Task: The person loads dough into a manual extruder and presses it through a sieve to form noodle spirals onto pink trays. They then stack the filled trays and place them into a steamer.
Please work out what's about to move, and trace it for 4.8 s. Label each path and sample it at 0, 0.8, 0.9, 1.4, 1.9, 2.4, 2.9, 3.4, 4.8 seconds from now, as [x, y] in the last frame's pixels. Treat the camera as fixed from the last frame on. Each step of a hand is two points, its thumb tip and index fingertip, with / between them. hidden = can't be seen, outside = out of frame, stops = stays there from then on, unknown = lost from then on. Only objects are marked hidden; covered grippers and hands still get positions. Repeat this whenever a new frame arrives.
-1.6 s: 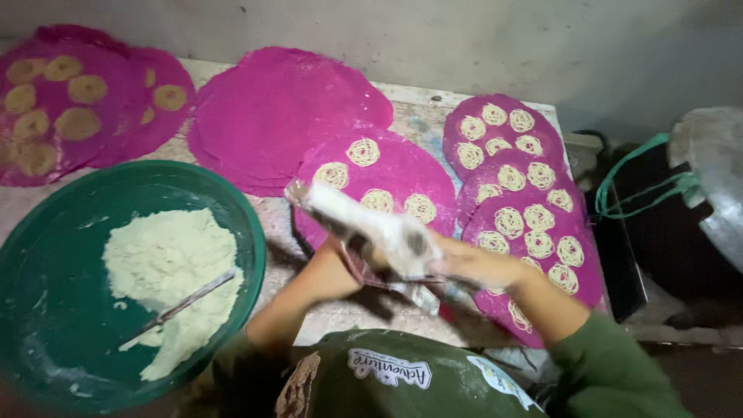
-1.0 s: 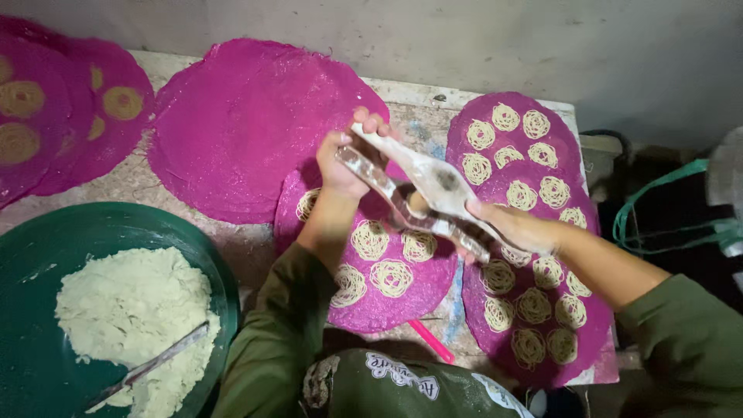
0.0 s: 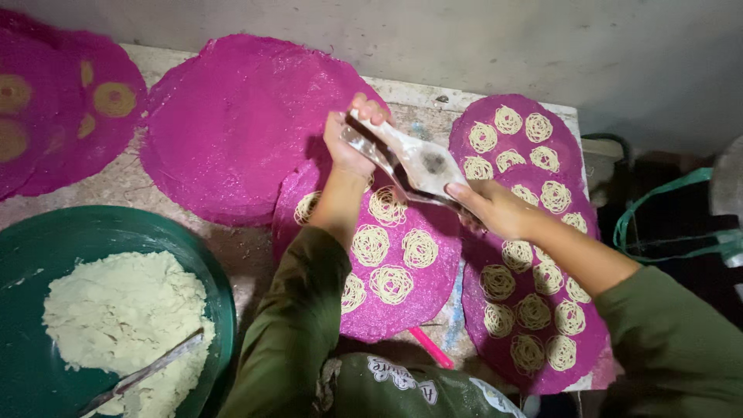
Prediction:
metal hand dough press: [416, 166] [445, 178] [444, 207] [444, 196] [451, 185] [445, 171] [492, 184] [523, 246] [433, 115]
left hand: [344, 109]/[355, 111] [381, 143]/[392, 144] [370, 134]/[402, 140] [375, 123]/[387, 137] [385, 121]/[393, 132] [400, 144]/[420, 172] [378, 191]/[379, 185] [389, 184]/[390, 183] [312, 201]/[318, 168]
right hand: [453, 186]/[463, 216] [487, 203]/[468, 231] [493, 226]/[469, 258] [479, 210]/[480, 243] [484, 201]/[489, 234] [477, 200]/[470, 205] [509, 238]/[478, 239] [527, 298]/[490, 279] [439, 155]/[461, 144]

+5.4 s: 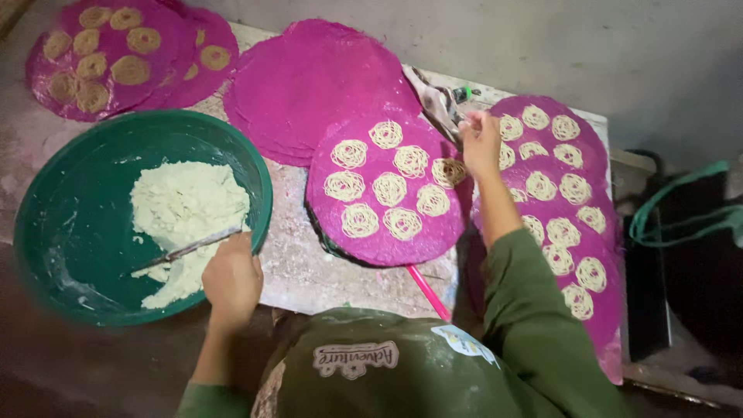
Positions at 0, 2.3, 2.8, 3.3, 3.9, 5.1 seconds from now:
large metal steamer lid: [736, 186] outside outside outside outside outside
right hand: [461, 124]/[465, 113] outside outside outside outside outside

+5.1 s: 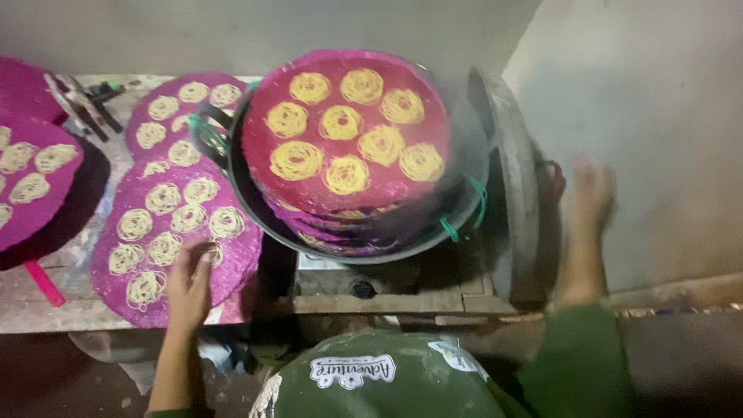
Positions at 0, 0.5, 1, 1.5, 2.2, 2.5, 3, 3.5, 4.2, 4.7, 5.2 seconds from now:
green plastic string loop: [207, 131] [207, 131] [170, 83] [226, 71] [155, 162] [156, 165] [195, 206] [193, 186] [238, 190] [235, 196] [230, 195]
green plastic string loop: [464, 211] [464, 211] [443, 239] [455, 168] [452, 233] stops
left hand: [209, 256]/[207, 241] [198, 168]/[245, 172] [147, 1]/[152, 10] outside [102, 167]/[104, 183] [101, 183]/[106, 184] [160, 260]/[156, 243] [155, 211]/[156, 191] [218, 165]/[223, 159] [218, 169]/[218, 165] [206, 163]/[207, 161]
right hand: [587, 165]/[592, 167] [501, 243]/[493, 227] [466, 257]/[468, 240] [471, 153]/[462, 157] [479, 395]/[482, 375] [478, 394]/[483, 370] [426, 410]/[427, 380] [385, 360]/[388, 343] [374, 360]/[379, 345] [374, 363]/[378, 347] [398, 333]/[398, 321]

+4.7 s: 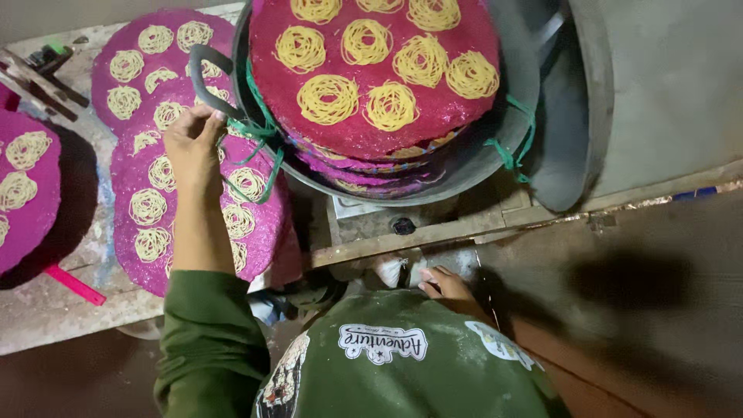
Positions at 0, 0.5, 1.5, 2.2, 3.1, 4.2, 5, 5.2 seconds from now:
stack of steaming trays with pink mesh: [371, 110] [371, 110] [371, 110] [371, 110] [404, 93] [401, 77] [53, 193] outside
dark pink mesh sheet with cooked noodle spirals: [371, 56] [371, 56] [371, 56] [371, 56] [396, 11] [384, 5] outside outside
green plastic string loop: [253, 145] [247, 144] [236, 171] [144, 18] outside outside outside outside
green plastic string loop: [515, 142] [515, 142] [515, 142] [543, 70] [525, 8] [499, 34] [79, 4] outside
left hand: [222, 116]/[220, 112] [206, 111]/[206, 109] [194, 177]/[203, 183] outside outside outside outside outside
right hand: [423, 287]/[422, 272] [445, 256]/[442, 245] [501, 173]/[498, 170] [606, 50]/[611, 46] outside outside unknown

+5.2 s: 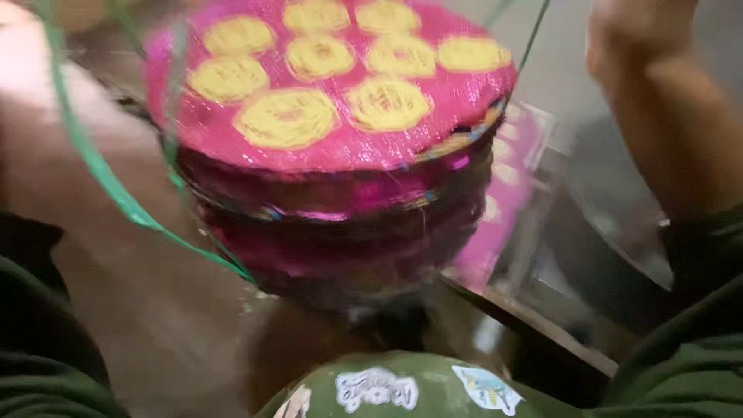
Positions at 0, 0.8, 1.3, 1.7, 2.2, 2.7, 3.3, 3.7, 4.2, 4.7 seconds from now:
stack of steaming trays with pink mesh: [337, 174] outside [21, 45] [63, 23] [77, 36] stops
dark pink mesh sheet with cooked noodle spirals: [331, 72] outside [80, 50] [156, 51] [186, 91] [176, 100] [161, 90] [146, 90] [145, 90] [159, 96]
green plastic string loop: [104, 174] outside outside [36, 20] [83, 125] hidden hidden hidden hidden hidden
green plastic string loop: [528, 41] [111, 59] [151, 8] [207, 34] [224, 127] hidden hidden hidden hidden hidden
left hand: [99, 35]/[121, 56] outside outside outside [51, 121]/[55, 129] [111, 50]/[122, 53] [127, 55]/[128, 50] [112, 57]/[121, 52] [124, 59]/[135, 52] [138, 51]/[142, 51]
right hand: outside [90, 2]/[88, 11] outside outside/[189, 2] [211, 160]/[214, 149] [192, 103]/[204, 103] [185, 102]/[192, 100] [120, 142]/[130, 140] [146, 113]/[155, 113] [164, 111]/[169, 112]

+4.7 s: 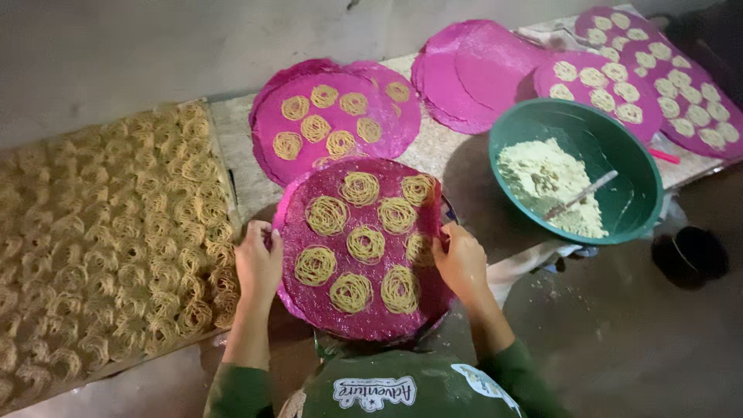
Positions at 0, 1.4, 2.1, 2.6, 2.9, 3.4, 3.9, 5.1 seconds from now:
dark pink mesh sheet with cooked noodle spirals: [363, 246] [378, 118] stops
round woven bamboo tray: hidden [361, 252] [540, 152] [528, 162] stops
small green cup: hidden hidden [300, 221] [296, 242] hidden hidden hidden hidden
small blue cup: hidden hidden [440, 217] [444, 211] [404, 288] [380, 304] [495, 247] hidden
small orange cup: hidden hidden [375, 314] [375, 314] [378, 309] [364, 308] [477, 247] hidden
left hand: [275, 233]/[269, 229] [274, 257]/[256, 249] [309, 242]/[278, 215] [307, 259]/[287, 224] [371, 333]/[366, 278] [355, 319]/[350, 282] [346, 312]/[335, 285] [306, 310]/[303, 290]
right hand: [436, 239]/[445, 234] [459, 237]/[461, 229] [619, 172]/[625, 176] [435, 219]/[451, 183] [404, 312]/[393, 266] [382, 315]/[361, 276] [478, 244]/[486, 224] [465, 348]/[456, 355]

